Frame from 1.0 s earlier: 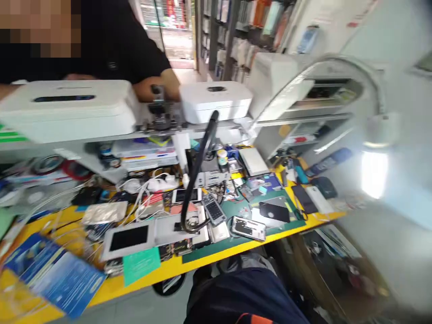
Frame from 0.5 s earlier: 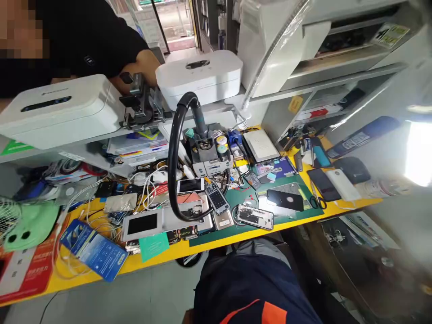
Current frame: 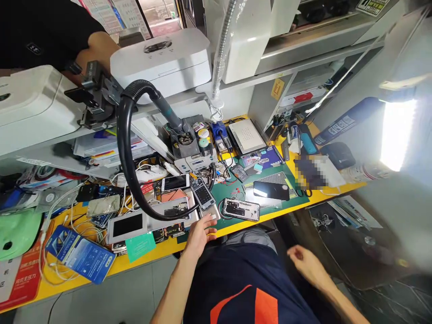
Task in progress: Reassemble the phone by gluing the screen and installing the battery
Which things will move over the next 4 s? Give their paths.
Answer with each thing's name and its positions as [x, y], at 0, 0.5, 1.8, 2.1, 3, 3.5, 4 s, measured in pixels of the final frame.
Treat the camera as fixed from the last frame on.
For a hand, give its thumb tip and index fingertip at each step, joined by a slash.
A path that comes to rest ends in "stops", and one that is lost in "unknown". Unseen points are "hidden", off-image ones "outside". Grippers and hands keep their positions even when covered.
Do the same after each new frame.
opened phone frame: [241, 210] [239, 210] [256, 199] [247, 202] [244, 212] stops
roll of thin red tape: [226, 209] [226, 209] [233, 213] [221, 228] [246, 246] [244, 248] [242, 249]
left hand: [214, 218]/[215, 219] [234, 231]/[236, 231] [232, 222]/[231, 221] [217, 238]/[215, 238] [234, 245]/[239, 249] unknown

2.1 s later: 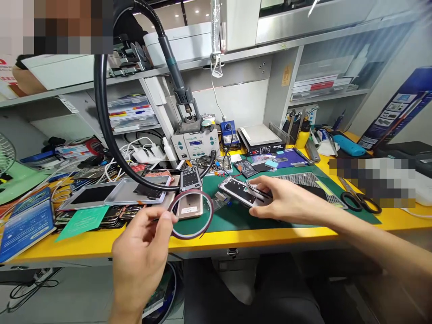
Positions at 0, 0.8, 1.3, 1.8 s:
opened phone frame: [244, 193] [237, 207] stops
roll of thin red tape: [191, 214] [227, 263] [222, 270] [218, 277]
left hand: [173, 212]/[173, 218] [200, 248]/[210, 267] unknown
right hand: [252, 209]/[250, 188] [264, 287]/[244, 287] unknown

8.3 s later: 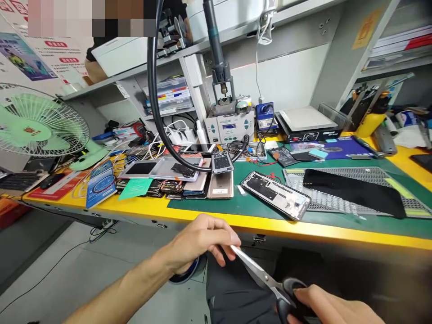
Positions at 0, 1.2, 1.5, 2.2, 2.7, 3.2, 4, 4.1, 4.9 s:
opened phone frame: [276, 195] [276, 195] [276, 195] [276, 195] [276, 195] [274, 188] [283, 246] [294, 255] [280, 265]
black-handled scissors: hidden outside outside [413, 183] stops
short strip of red tape: hidden hidden [287, 251] [305, 263] hidden hidden [333, 211] [327, 214] [264, 228]

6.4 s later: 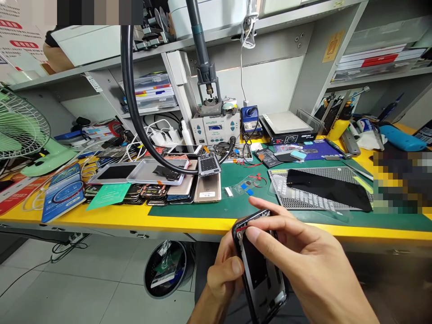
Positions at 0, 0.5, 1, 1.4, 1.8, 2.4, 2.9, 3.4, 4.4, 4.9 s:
opened phone frame: [260, 268] [258, 268] [258, 270] [259, 269] [261, 279] [260, 278] [260, 274] [259, 271] [257, 270] [255, 270]
short strip of red tape: [242, 229] [240, 230] [239, 233] [243, 231] [242, 234] [241, 229] [246, 232] [243, 238] [241, 239] [235, 235]
left hand: [245, 261]/[265, 224] [243, 260]/[263, 227] [242, 260]/[262, 226] [239, 255]/[257, 227] [243, 263]/[263, 226] [241, 262]/[261, 223] [241, 262]/[261, 226] [240, 262]/[257, 231] [240, 262]/[258, 228] [239, 261]/[257, 226]
right hand: [247, 226]/[246, 234] [243, 225]/[245, 238] [242, 229]/[246, 240] [244, 232]/[250, 236] [243, 230]/[250, 236] [243, 229]/[249, 234] [246, 228]/[254, 237] [242, 234]/[249, 238] [242, 242]/[244, 237] [235, 232]/[235, 234]

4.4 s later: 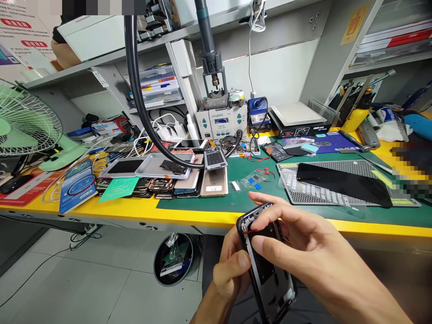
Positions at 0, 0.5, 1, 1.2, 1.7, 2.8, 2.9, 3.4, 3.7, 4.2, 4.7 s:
opened phone frame: [267, 264] [266, 264] [264, 264] [263, 263] [262, 261] [262, 260] [262, 260] [261, 262] [262, 272] [265, 278] [264, 277]
left hand: [250, 255]/[267, 222] [249, 255]/[266, 220] [246, 256]/[266, 220] [247, 254]/[264, 221] [245, 253]/[264, 221] [245, 250]/[262, 219] [245, 251]/[263, 219] [247, 255]/[265, 221] [241, 254]/[278, 233] [243, 260]/[280, 240] [244, 259]/[280, 236]
right hand: [252, 236]/[253, 230] [245, 226]/[244, 227] [240, 224]/[243, 229] [240, 223]/[244, 229] [241, 224]/[245, 230] [242, 222]/[250, 230] [242, 222]/[251, 231] [246, 227]/[256, 239] [252, 227]/[258, 232] [246, 230]/[254, 236] [241, 228]/[251, 235]

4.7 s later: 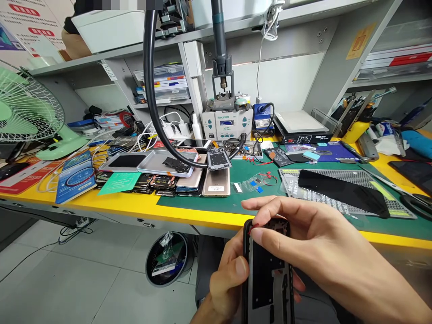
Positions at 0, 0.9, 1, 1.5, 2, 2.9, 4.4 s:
opened phone frame: [269, 277] [272, 277] [272, 277] [274, 276] [278, 276] [277, 276] [277, 281]
left hand: [251, 258]/[284, 238] [254, 263]/[275, 234] [256, 265]/[272, 243] [256, 266]/[266, 237] [261, 275]/[269, 227] [269, 284]/[268, 227] [275, 308]/[263, 229]
right hand: [249, 227]/[257, 235] [250, 223]/[260, 233] [251, 222]/[259, 231] [260, 222]/[265, 236] [261, 229]/[263, 240] [260, 236]/[264, 251] [268, 258]/[278, 282]

